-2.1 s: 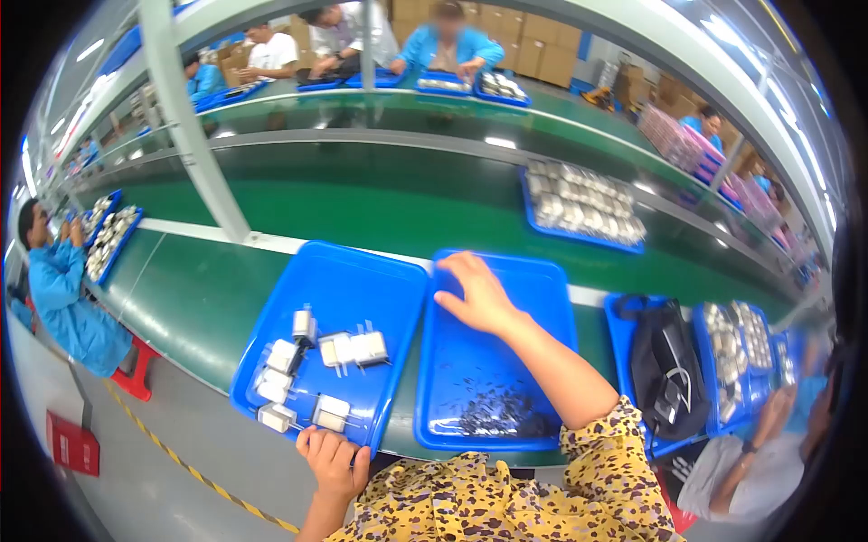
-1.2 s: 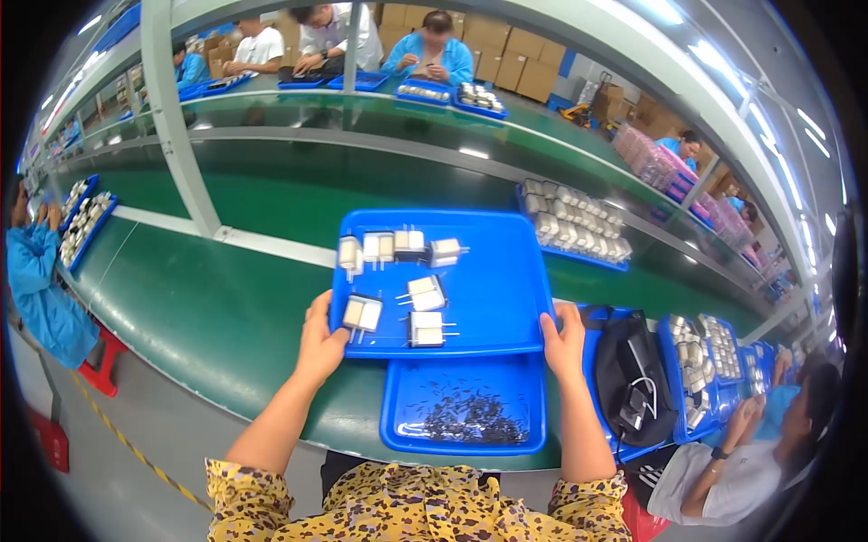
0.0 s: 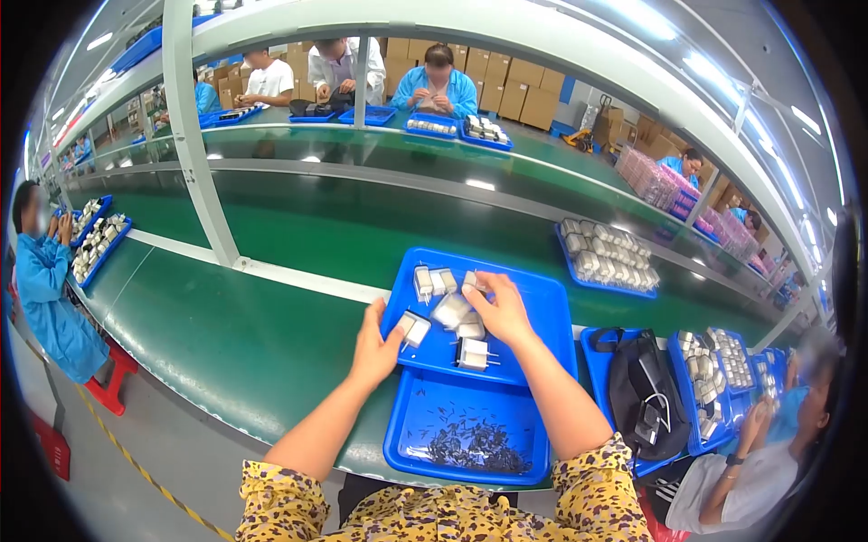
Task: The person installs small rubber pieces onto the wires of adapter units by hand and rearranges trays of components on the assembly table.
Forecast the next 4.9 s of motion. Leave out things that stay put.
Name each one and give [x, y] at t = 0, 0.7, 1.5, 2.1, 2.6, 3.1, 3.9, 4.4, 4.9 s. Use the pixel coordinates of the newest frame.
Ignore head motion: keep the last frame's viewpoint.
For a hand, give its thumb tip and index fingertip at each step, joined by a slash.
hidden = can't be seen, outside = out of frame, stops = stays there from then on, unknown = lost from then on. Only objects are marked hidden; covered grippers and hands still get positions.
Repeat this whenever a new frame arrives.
white adapter unit with black base: [472, 354] [472, 354] [465, 357] [473, 379] [469, 393] [444, 358] [471, 408] [483, 428] [483, 417]
white adapter unit with black base: [476, 283] [457, 291] stops
white adapter unit with black base: [450, 310] [425, 302] stops
left hand: [398, 326]/[381, 296] [397, 334]/[381, 300] [459, 374]/[483, 334] [490, 410]/[473, 341] [482, 418]/[466, 367] [458, 378]/[440, 333] [469, 426]/[481, 379] [475, 439]/[498, 397] [479, 432]/[495, 388]
right hand: [467, 291]/[479, 274] [502, 375]/[500, 356] [495, 420]/[486, 409] [523, 377]/[521, 361] [513, 381]/[516, 364] [478, 427]/[479, 414] [506, 391]/[504, 387] [507, 391]/[508, 386] [502, 403]/[503, 397]

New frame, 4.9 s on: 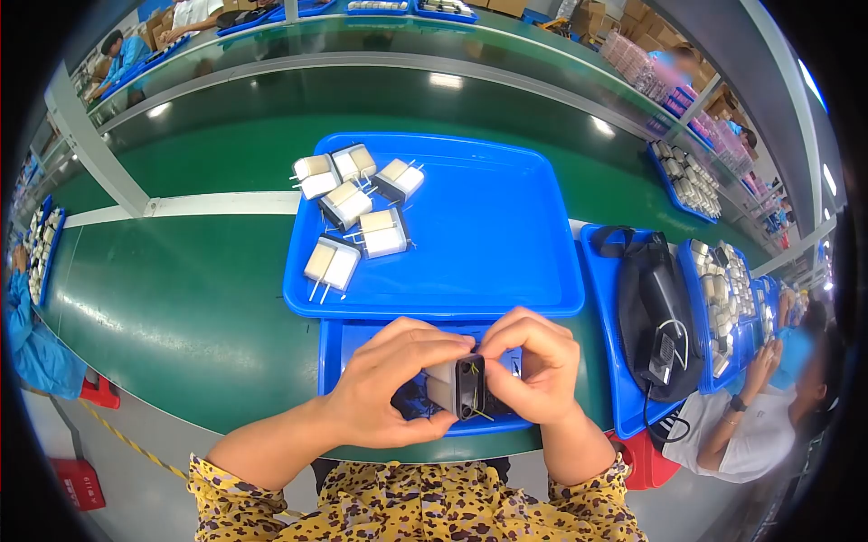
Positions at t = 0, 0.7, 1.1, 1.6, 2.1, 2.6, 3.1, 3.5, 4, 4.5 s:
white adapter unit with black base: [456, 385] [454, 382] [452, 379] [450, 386] [450, 387] [446, 383] [444, 382] [452, 388] [446, 360] [435, 331]
left hand: [451, 412]/[470, 351] [460, 418]/[468, 336] [458, 416]/[463, 331] [453, 419]/[462, 335] [454, 421]/[462, 333] [451, 415]/[462, 328] [451, 415]/[461, 326] [458, 419]/[468, 335] [451, 393]/[435, 316] [437, 372]/[445, 332]
right hand: [484, 364]/[486, 356] [485, 364]/[497, 362] [498, 349]/[510, 344] [504, 344]/[498, 338] [501, 344]/[499, 338] [480, 355]/[485, 350] [480, 356]/[479, 352] [482, 355]/[479, 350] [474, 371]/[468, 352] [443, 391]/[445, 381]

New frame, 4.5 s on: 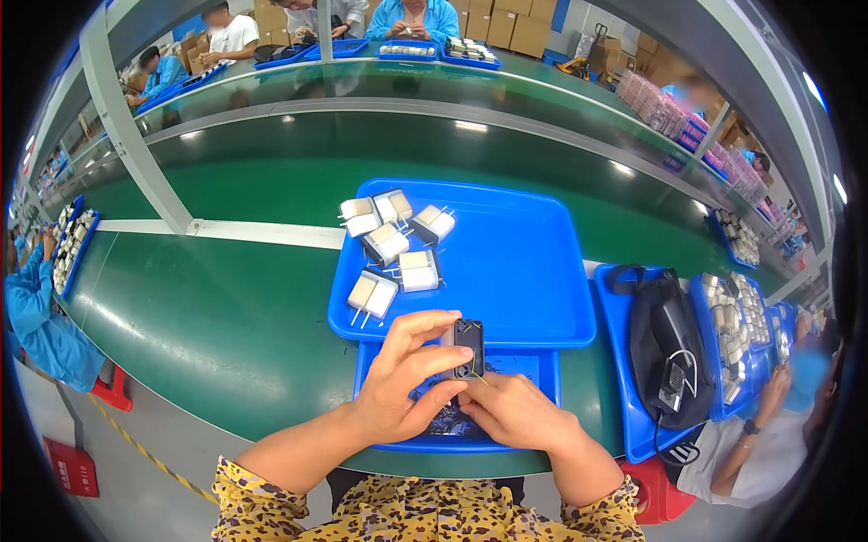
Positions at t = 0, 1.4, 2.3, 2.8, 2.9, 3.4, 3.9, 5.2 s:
white adapter unit with black base: [464, 350] [459, 377] [476, 386] stops
left hand: [464, 385]/[472, 349] [476, 410]/[468, 350] [455, 406]/[490, 364] [457, 407]/[489, 366] unknown
right hand: [466, 410]/[468, 401] [513, 360]/[510, 354] [528, 353]/[518, 358] [526, 356]/[518, 361] [526, 357]/[518, 361] [513, 377]/[515, 368] [505, 380]/[507, 367] [500, 377]/[505, 375]

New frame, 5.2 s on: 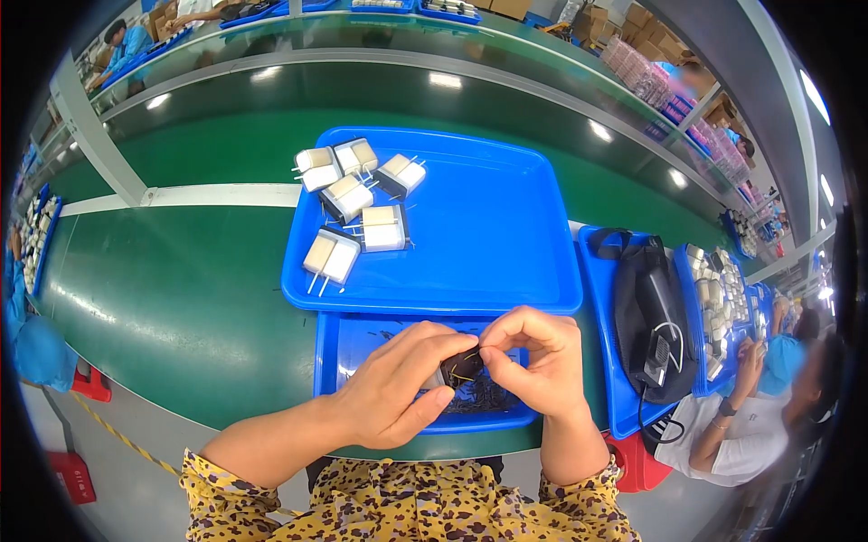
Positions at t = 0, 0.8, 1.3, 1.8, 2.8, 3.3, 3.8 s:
white adapter unit with black base: [457, 369] [446, 360] [535, 209] [512, 178] [524, 187] stops
white adapter unit with black base: [400, 176] [400, 176] [400, 176] [400, 176] [394, 264] [426, 302] [435, 334]
left hand: [452, 396]/[470, 337] [441, 404]/[438, 321] [447, 377]/[444, 300] [435, 361]/[434, 306] [383, 312]/[321, 223] [425, 347]/[399, 263] [435, 375]/[425, 293]
right hand: [480, 352]/[486, 350] [453, 384]/[486, 337] [519, 227]/[557, 199] [496, 184]/[518, 163] [417, 416]/[407, 388] [434, 388]/[434, 386] [465, 371]/[469, 363]

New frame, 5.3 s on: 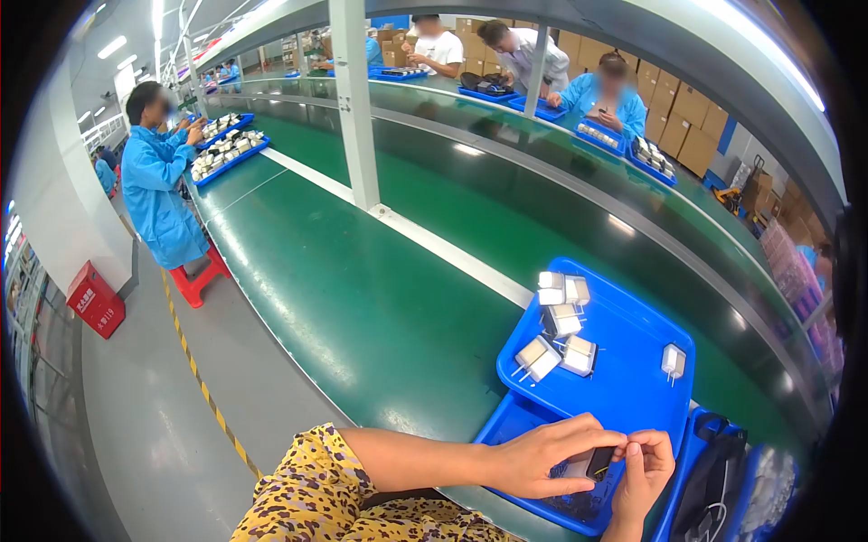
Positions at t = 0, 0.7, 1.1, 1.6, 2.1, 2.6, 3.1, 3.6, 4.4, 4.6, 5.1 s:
white adapter unit with black base: [587, 463] [563, 486] [561, 490] [562, 490] [563, 492] [563, 492] [563, 490] [559, 481] [526, 460] [526, 451] [523, 422]
left hand: [585, 488]/[620, 438] [581, 502]/[625, 447] [578, 502]/[625, 449] [579, 503]/[620, 446] [580, 504]/[620, 446] [579, 506]/[619, 447] [579, 503]/[619, 446] [578, 498]/[616, 434] [561, 492]/[607, 431] [564, 490]/[600, 413] [572, 468]/[598, 398]
right hand: [630, 442]/[633, 440] [645, 445]/[635, 442] [635, 452]/[632, 448] [625, 457]/[623, 450] [625, 458]/[622, 451] [625, 458]/[622, 451] [618, 457]/[618, 452] [605, 458]/[613, 453] [601, 464]/[608, 466] [609, 471]/[613, 470] [610, 473]/[622, 451]

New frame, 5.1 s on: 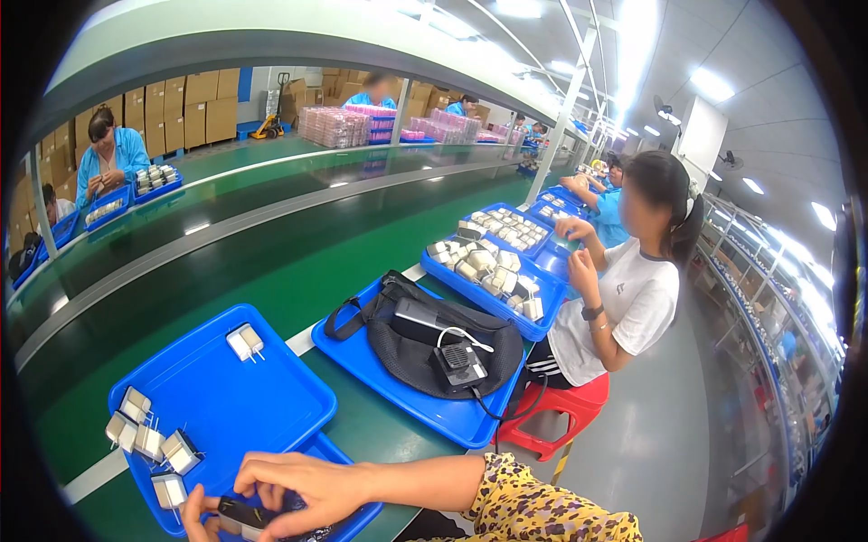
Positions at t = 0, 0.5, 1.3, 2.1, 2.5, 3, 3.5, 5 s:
white adapter unit with black base: [241, 519] [248, 519] [238, 506] [258, 517] [266, 523] [269, 526] [269, 525] [281, 524]
left hand: [273, 526]/[199, 484] [266, 541]/[232, 499] [268, 529]/[209, 480] [290, 541]/[233, 492] outside/[242, 494] outside/[243, 495] outside/[244, 496] [305, 541]/[254, 498]
right hand: [271, 519]/[250, 499] [263, 512]/[252, 492] [297, 520]/[294, 519] [260, 490]/[258, 481] [266, 482]/[258, 474] [263, 493]/[256, 487] [264, 496]/[254, 489] [282, 501]/[273, 498]

